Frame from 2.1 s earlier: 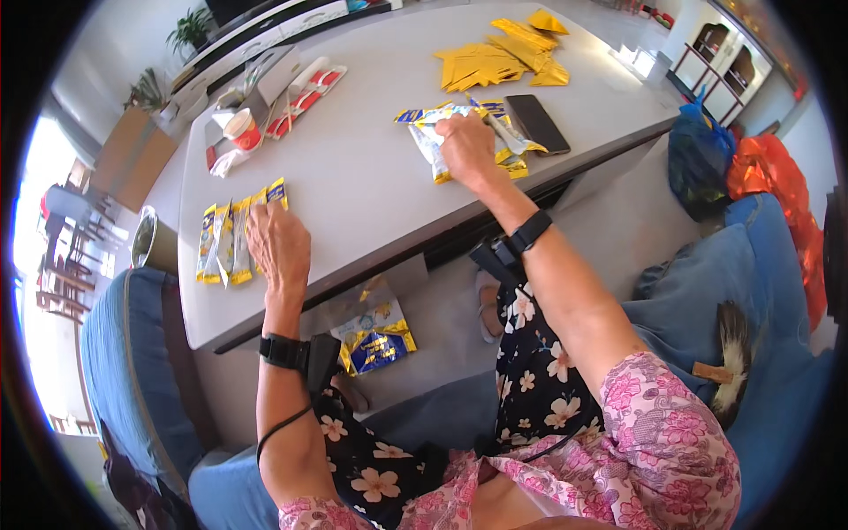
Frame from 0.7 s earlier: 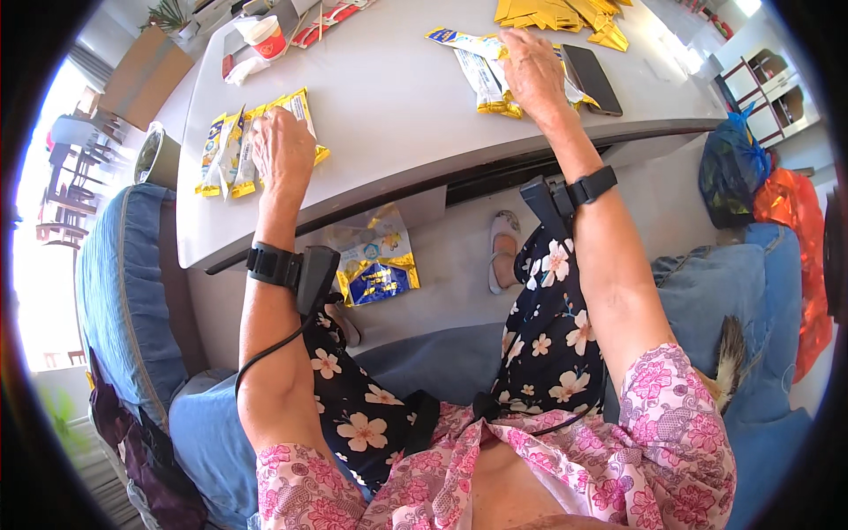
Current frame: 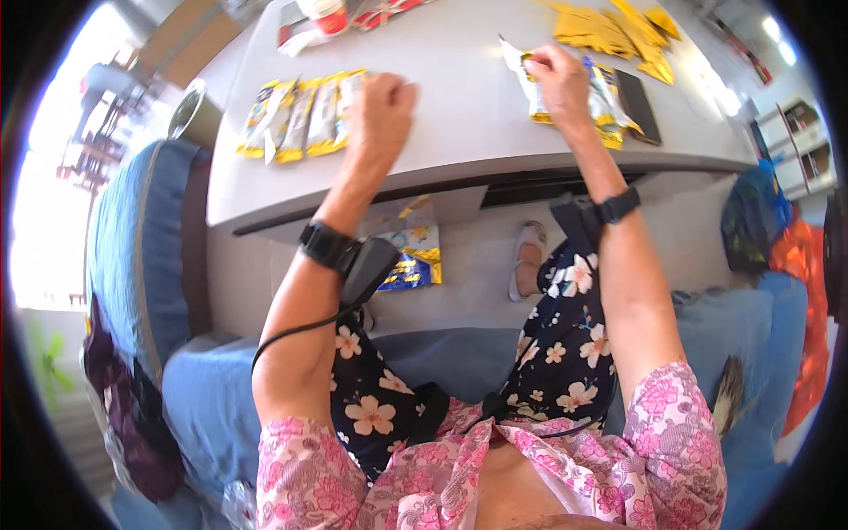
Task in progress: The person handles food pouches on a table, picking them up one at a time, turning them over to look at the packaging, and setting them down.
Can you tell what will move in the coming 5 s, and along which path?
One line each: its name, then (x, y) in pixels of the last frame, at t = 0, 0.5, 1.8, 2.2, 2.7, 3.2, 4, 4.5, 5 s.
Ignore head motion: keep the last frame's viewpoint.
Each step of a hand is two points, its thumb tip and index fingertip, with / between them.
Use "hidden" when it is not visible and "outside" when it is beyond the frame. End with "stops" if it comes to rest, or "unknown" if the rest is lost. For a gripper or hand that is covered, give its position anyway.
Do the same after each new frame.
white and yellow food pouch: (517, 60) (407, 92) (395, 85) (321, 83) (322, 105) hidden hidden hidden hidden
white and yellow food pouch: hidden (532, 76) (532, 76) (525, 79) (425, 68) (307, 54) (320, 101) (339, 106) hidden
white and yellow food pouch: hidden hidden hidden hidden hidden hidden (553, 67) (450, 85) (310, 64)
white and yellow food pouch: hidden hidden hidden hidden hidden hidden hidden (599, 101) (576, 86)
left hand: (409, 89)/(403, 93) (401, 91)/(397, 85) (407, 98)/(409, 99) (326, 103)/(317, 101) (458, 102)/(446, 110) (322, 84)/(312, 85) (350, 90)/(349, 81) (460, 98)/(460, 97) (319, 87)/(310, 88)
right hand: (528, 65)/(533, 59) (444, 111)/(445, 107) (467, 104)/(471, 96) (523, 104)/(537, 96) (480, 101)/(469, 93) (555, 84)/(557, 68) (567, 79)/(568, 71) (473, 93)/(463, 74) (590, 100)/(593, 92)

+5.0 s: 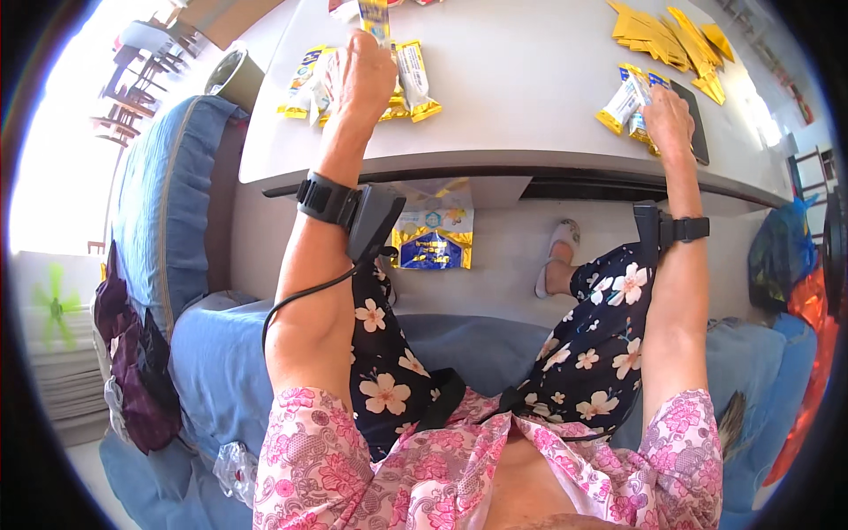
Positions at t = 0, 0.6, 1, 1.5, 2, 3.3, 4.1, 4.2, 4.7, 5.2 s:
white and yellow food pouch: (375, 24) (365, 70) hidden hidden hidden hidden hidden hidden hidden hidden
white and yellow food pouch: (641, 90) (546, 63) outside (382, 42) (364, 57) hidden hidden hidden hidden hidden
white and yellow food pouch: (619, 103) (619, 103) (619, 103) (609, 100) (572, 89) (341, 51) hidden hidden hidden hidden
white and yellow food pouch: hidden (644, 97) (644, 97) (644, 97) (644, 97) (559, 51) (345, 13) (342, 20) (357, 57) (357, 57)
white and yellow food pouch: hidden (665, 114) (665, 114) (665, 114) (665, 114) (665, 114) (645, 87) (649, 87) (584, 65) (474, 38)
left hand: (381, 49)/(371, 50) (522, 83)/(499, 79) (451, 58)/(442, 60) (366, 49)/(354, 46) (538, 127)/(525, 98) (353, 52)/(333, 50) (356, 50)/(344, 54) (352, 58)/(339, 61) (459, 71)/(448, 58) (464, 78)/(457, 66)
right hand: (652, 107)/(655, 100) (555, 74)/(550, 56) (561, 68)/(557, 60) (615, 94)/(615, 90) (575, 96)/(573, 93) (583, 78)/(573, 49) (634, 101)/(634, 94) (639, 105)/(639, 100) (595, 80)/(592, 71) (557, 81)/(554, 68)

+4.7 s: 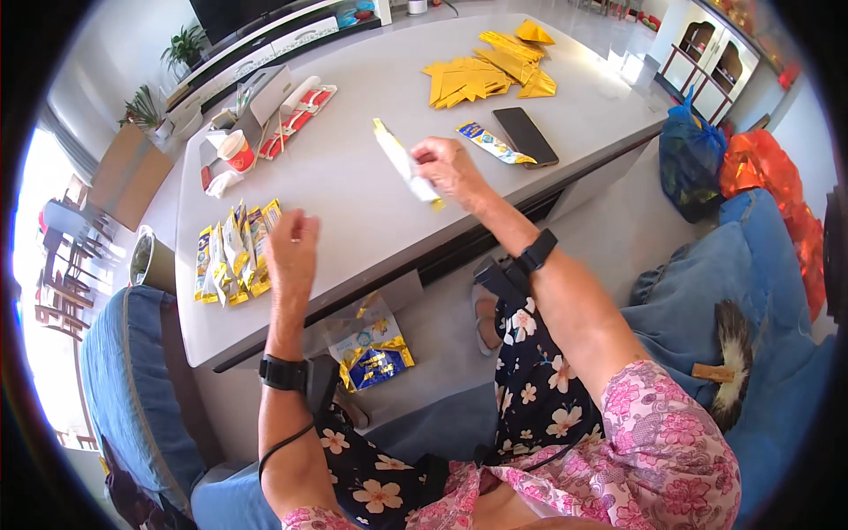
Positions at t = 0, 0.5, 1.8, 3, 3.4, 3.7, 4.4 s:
white and yellow food pouch: (404, 162) (308, 195) (241, 239) stops
white and yellow food pouch: (496, 143) (496, 143) (337, 204) (351, 212) (364, 189) (362, 188) (372, 183)
left hand: (312, 222)/(302, 213) (318, 226)/(310, 217) (356, 222)/(356, 225) (355, 220)/(337, 208) (380, 232)/(344, 220) (376, 233)/(354, 223) (345, 215)/(369, 224)
right hand: (422, 165)/(418, 158) (388, 189)/(382, 178) (369, 209)/(362, 201) (360, 187)/(347, 197) (376, 172)/(362, 173) (371, 175)/(358, 171) (374, 163)/(371, 161)

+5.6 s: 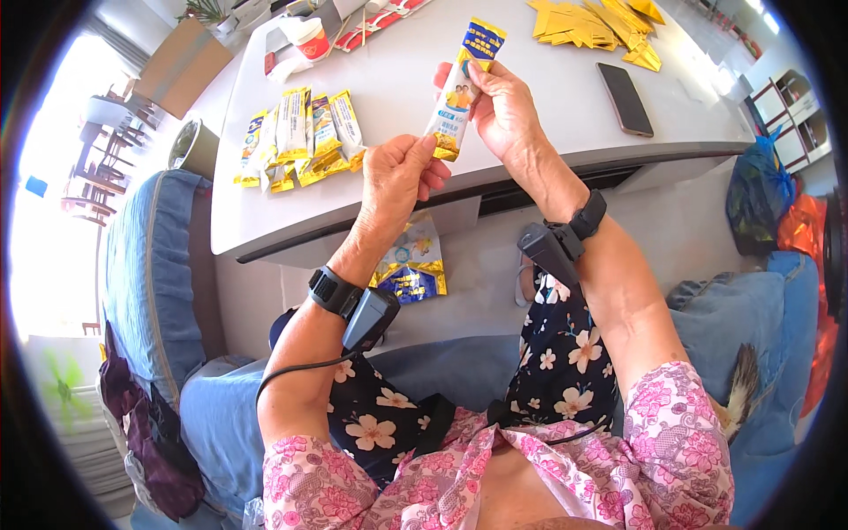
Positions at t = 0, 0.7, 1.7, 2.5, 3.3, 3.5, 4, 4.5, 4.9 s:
white and yellow food pouch: (462, 90) (449, 101) (451, 116) (415, 85) (451, 112) (448, 114) (454, 119) (453, 109) (451, 91)
left hand: (431, 137)/(442, 156) (449, 159)/(452, 169) (434, 147)/(410, 160) (421, 135)/(401, 148) (440, 150)/(436, 151) (444, 159)/(444, 160) (451, 164)/(452, 167) (440, 149)/(451, 160) (427, 133)/(435, 158)
right hand: (478, 60)/(461, 59) (454, 68)/(432, 69) (521, 38)/(432, 46) (522, 35)/(439, 44) (459, 68)/(432, 71) (467, 62)/(437, 64) (471, 60)/(448, 64) (483, 54)/(452, 52) (435, 106)/(427, 101)

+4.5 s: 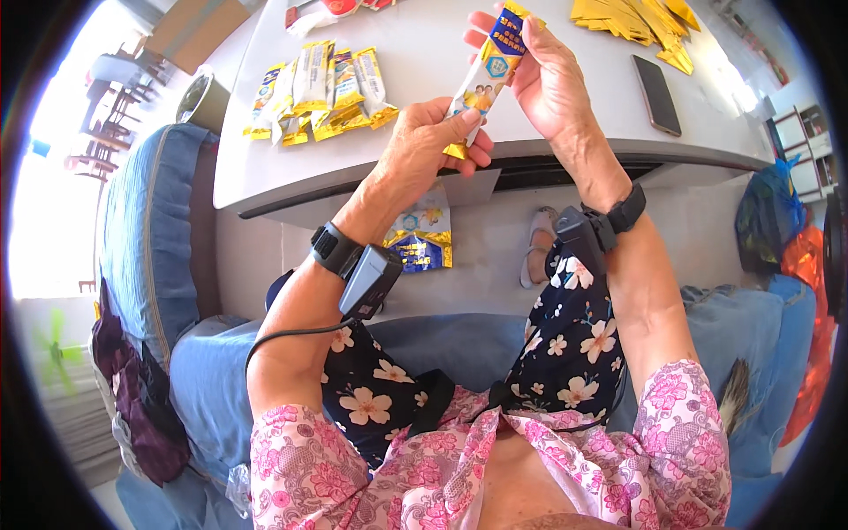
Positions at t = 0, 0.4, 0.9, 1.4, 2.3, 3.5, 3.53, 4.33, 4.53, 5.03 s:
white and yellow food pouch: (313, 76) (313, 76) (313, 69) (466, 58) (571, 68) stops
white and yellow food pouch: (489, 77) (488, 59) (541, 78) stops
white and yellow food pouch: hidden hidden hidden (303, 79) (304, 68) (552, 57) (551, 57) (548, 57) hidden hidden
white and yellow food pouch: hidden hidden hidden hidden hidden (284, 84) (284, 83) (469, 59) (526, 36) (513, 53)
white and yellow food pouch: hidden hidden hidden hidden hidden hidden hidden (322, 94) (326, 82) (337, 53)
left hand: (478, 112)/(486, 126) (466, 94)/(468, 122) (323, 94)/(309, 87) (442, 85)/(449, 88) (325, 93)/(311, 99) (292, 96)/(279, 95) (292, 100)/(283, 99) (449, 85)/(452, 100) (340, 66)/(321, 74) (325, 79)/(331, 84)
right hand: (536, 23)/(501, 16) (476, 68)/(466, 63) (564, 58)/(584, 39) (465, 62)/(446, 68) (470, 84)/(481, 69) (549, 56)/(568, 39) (545, 57)/(563, 38) (476, 56)/(477, 49) (522, 41)/(533, 25) (471, 61)/(475, 51)

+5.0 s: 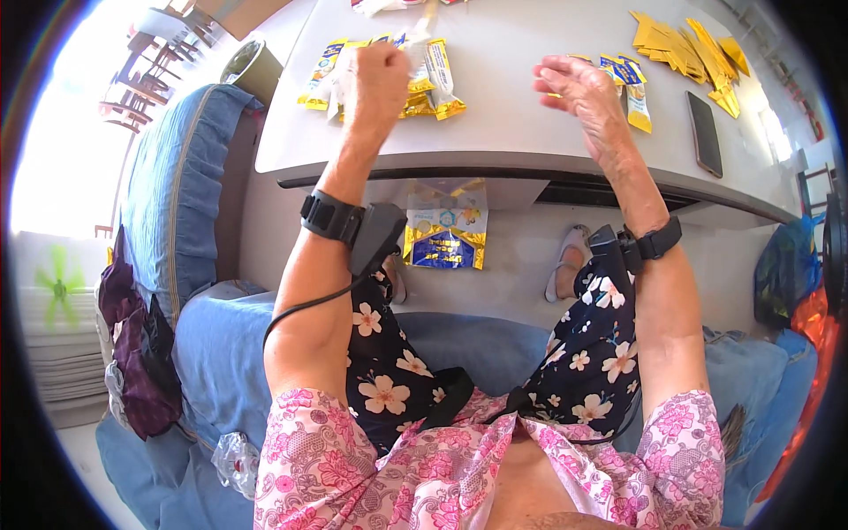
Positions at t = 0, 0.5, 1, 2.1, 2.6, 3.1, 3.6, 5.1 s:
white and yellow food pouch: (441, 77) (441, 77) (441, 77) (441, 77) (441, 77) (463, 64) (577, 57) hidden
white and yellow food pouch: (582, 71) (567, 86) hidden hidden hidden hidden hidden hidden
white and yellow food pouch: (419, 37) (607, 61) (624, 87) hidden hidden hidden hidden hidden
white and yellow food pouch: hidden hidden (399, 48) (616, 75) hidden hidden hidden hidden
white and yellow food pouch: hidden hidden (420, 66) (454, 66) (583, 62) hidden hidden hidden
white and yellow food pouch: hidden hidden hidden hidden (402, 72) (402, 72) (402, 72) (629, 54)
left hand: (398, 61)/(403, 67) (413, 74)/(396, 71) (401, 74)/(395, 79) (436, 72)/(437, 70) (485, 92)/(473, 95) (457, 91)/(447, 89) (488, 88)/(472, 93) (400, 66)/(390, 61)
right hand: (545, 71)/(547, 62) (607, 59)/(614, 51) (546, 76)/(553, 66) (545, 80)/(545, 72) (589, 57)/(591, 44) (573, 73)/(585, 64) (572, 64)/(573, 53) (624, 69)/(633, 49)

